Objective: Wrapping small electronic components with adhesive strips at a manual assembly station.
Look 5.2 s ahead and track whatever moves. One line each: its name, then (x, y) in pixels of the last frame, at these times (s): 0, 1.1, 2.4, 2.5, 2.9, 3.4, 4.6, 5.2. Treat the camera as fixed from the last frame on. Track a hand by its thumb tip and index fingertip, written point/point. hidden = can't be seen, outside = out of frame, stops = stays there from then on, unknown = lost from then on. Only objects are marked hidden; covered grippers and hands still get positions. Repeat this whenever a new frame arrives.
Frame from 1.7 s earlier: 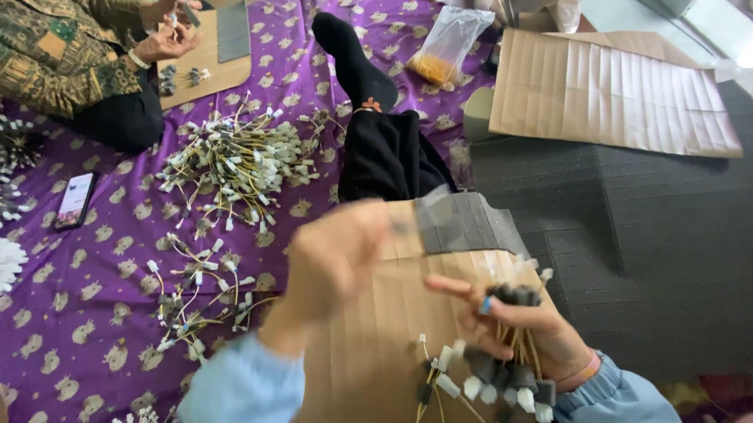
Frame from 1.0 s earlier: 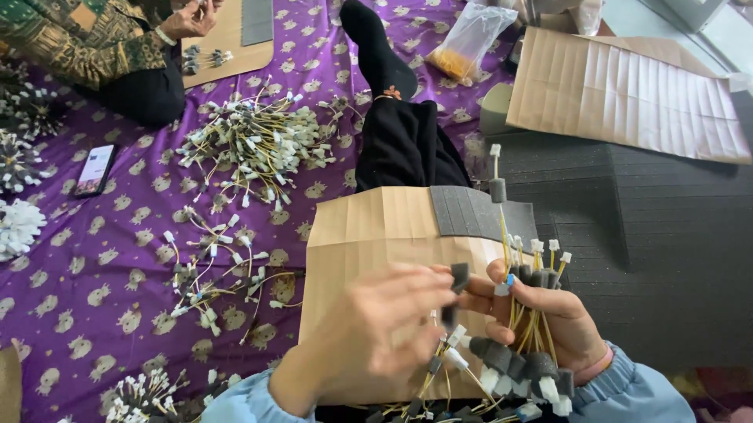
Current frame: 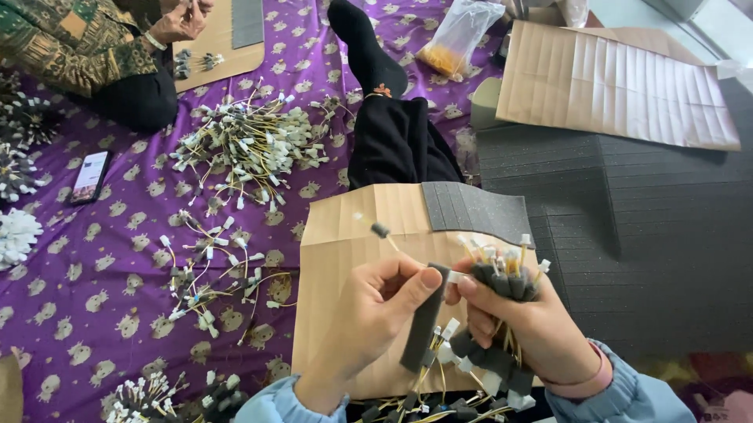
bundle of foam-wrapped yellow wires: (504, 317) (500, 320) (506, 321) (506, 321) (512, 318) (511, 321) (509, 319) (519, 309)
gray adhesive foam strip: (425, 317) (432, 302) (442, 253) (440, 253) (445, 279) (444, 282) (456, 292) (457, 274)
yellow wire with white connectors: (402, 253) (410, 251) (428, 286) (428, 287) (425, 296) (423, 297) (430, 299) (412, 281)
left hand: (435, 280)/(436, 293) (440, 303)/(435, 294) (452, 283)/(458, 271) (448, 278)/(454, 276) (459, 314)/(460, 291) (453, 313)/(461, 284) (457, 314)/(468, 275) (356, 290)/(357, 287)
right hand: (471, 285)/(458, 266) (470, 287)/(461, 282) (470, 299)/(470, 275) (465, 306)/(468, 280) (473, 294)/(471, 281) (472, 315)/(472, 268) (480, 290)/(470, 280) (495, 275)/(481, 262)

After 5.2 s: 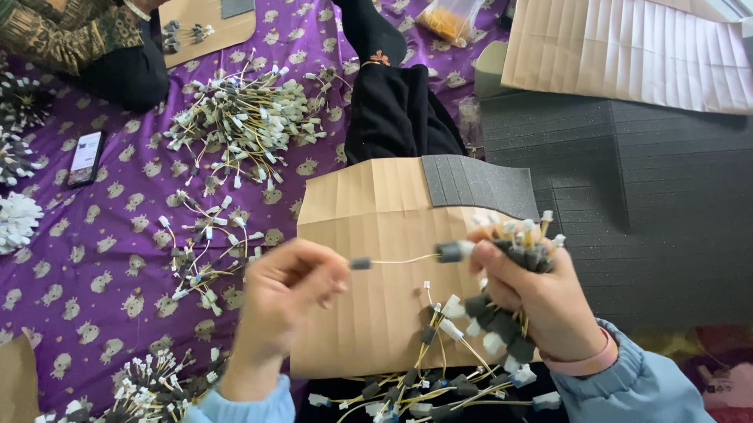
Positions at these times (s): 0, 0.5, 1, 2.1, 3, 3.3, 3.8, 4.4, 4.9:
bundle of foam-wrapped yellow wires: (513, 286) (553, 262) (506, 310) (513, 275) (510, 272) (505, 275) (521, 272) (511, 248) (512, 241)
yellow wire with white connectors: hidden hidden (389, 284) (455, 247) (445, 262) (446, 262) (465, 275) (437, 192) (437, 189)
gray adhesive foam strip: hidden hidden hidden (430, 167) (429, 174) (407, 131) (464, 188) (442, 233) (444, 238)
left hand: (341, 273)/(343, 269) (428, 293)/(411, 295) (370, 242)/(375, 241) (405, 147)/(408, 146) (435, 207)/(434, 159) (385, 133)/(388, 131) (438, 204)/(438, 203) (454, 210)/(456, 226) (462, 205)/(464, 227)
right hand: (488, 251)/(473, 239) (515, 249)/(506, 204) (468, 276)/(433, 261) (498, 241)/(480, 250) (489, 242)/(446, 230) (488, 243)/(445, 229) (513, 244)/(464, 206) (500, 206)/(476, 197) (489, 220)/(486, 208)

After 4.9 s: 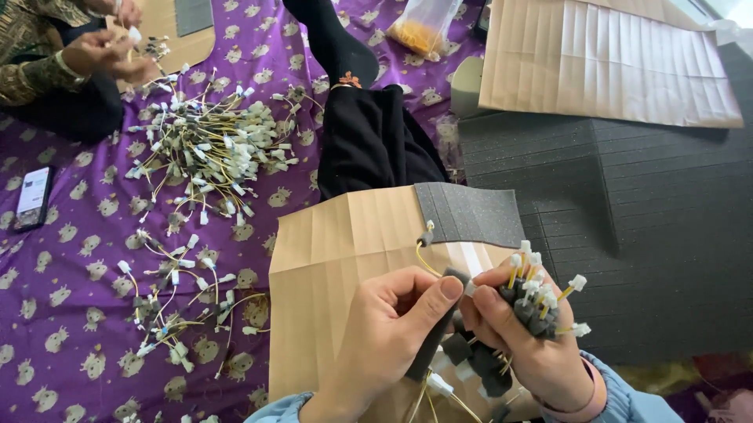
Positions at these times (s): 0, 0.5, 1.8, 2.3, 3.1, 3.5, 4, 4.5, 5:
bundle of foam-wrapped yellow wires: (512, 323) (507, 323) (505, 340) (504, 337) (513, 327) (516, 328) (508, 327) (510, 330) (515, 327)
yellow wire with white connectors: (425, 262) (425, 259) (408, 284) (422, 311) (423, 306) (417, 309) (417, 304) (418, 306) (421, 313)
gray adhesive foam strip: (435, 327) (432, 326) (438, 288) (436, 281) (456, 296) (442, 294) (439, 296) (445, 298) (451, 306)
left hand: (454, 289)/(457, 310) (450, 285)/(455, 304) (439, 294)/(426, 239) (433, 266)/(401, 311) (471, 331)/(472, 283) (458, 326)/(466, 293) (451, 325)/(460, 298) (449, 326)/(461, 301) (455, 338)/(461, 298)
right hand: (484, 296)/(481, 281) (479, 293)/(478, 279) (472, 321)/(459, 297) (471, 330)/(466, 301) (478, 298)/(472, 292) (480, 313)/(474, 287) (472, 317)/(469, 298) (471, 323)/(465, 296) (474, 313)/(474, 298)

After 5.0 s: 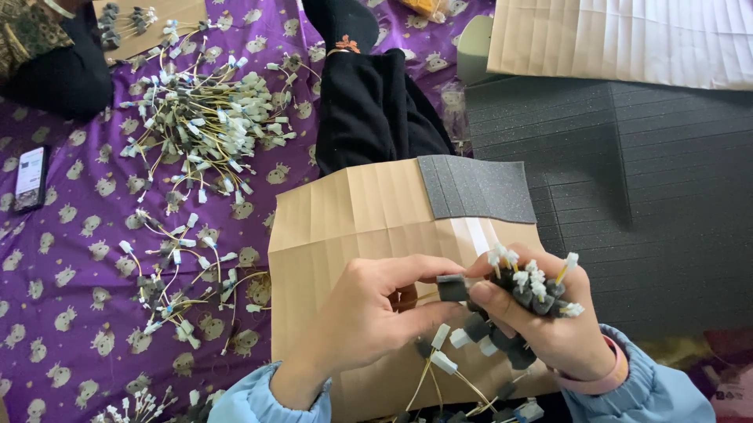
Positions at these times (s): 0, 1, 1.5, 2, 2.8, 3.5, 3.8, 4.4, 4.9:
bundle of foam-wrapped yellow wires: (520, 308) (505, 309) (571, 265) (604, 282) (567, 302) (530, 294) (535, 299) (528, 284) (527, 290)
yellow wire with white connectors: (421, 295) (435, 269) hidden hidden hidden hidden hidden hidden hidden
yellow wire with white connectors: (424, 372) (424, 372) (399, 310) (436, 246) (471, 301) (447, 270) (506, 313) (466, 255) (422, 228)
gray adhesive foam strip: hidden hidden hidden hidden (431, 185) (363, 118) (452, 209) (432, 280) (441, 295)
left hand: (456, 320)/(463, 280) (454, 293)/(460, 258) (401, 309)/(400, 319) (424, 260)/(431, 274) (446, 244)/(445, 226) (322, 113)/(328, 118) (462, 272)/(447, 242) (448, 258)/(457, 279) (457, 255)/(453, 298)
right hand: (477, 294)/(477, 279) (475, 303)/(459, 259) (538, 253)/(536, 206) (586, 254)/(559, 250) (521, 277)/(504, 269) (496, 257)/(457, 238) (522, 269)/(465, 227) (499, 254)/(489, 234) (486, 273)/(497, 244)

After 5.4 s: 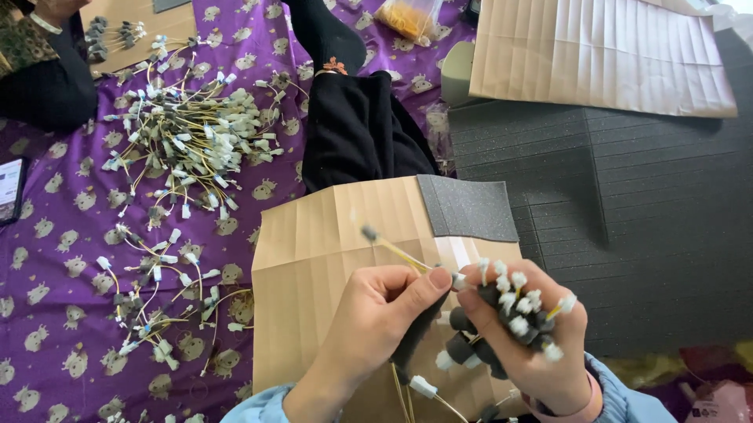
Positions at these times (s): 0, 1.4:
bundle of foam-wrapped yellow wires: (508, 320) (485, 350)
yellow wire with white connectors: (404, 255) (396, 319)
gray adhesive foam strip: (421, 323) (402, 281)
left hand: (441, 276)/(423, 321) (411, 281)/(392, 317)
right hand: (466, 303)/(474, 279) (452, 347)/(451, 331)

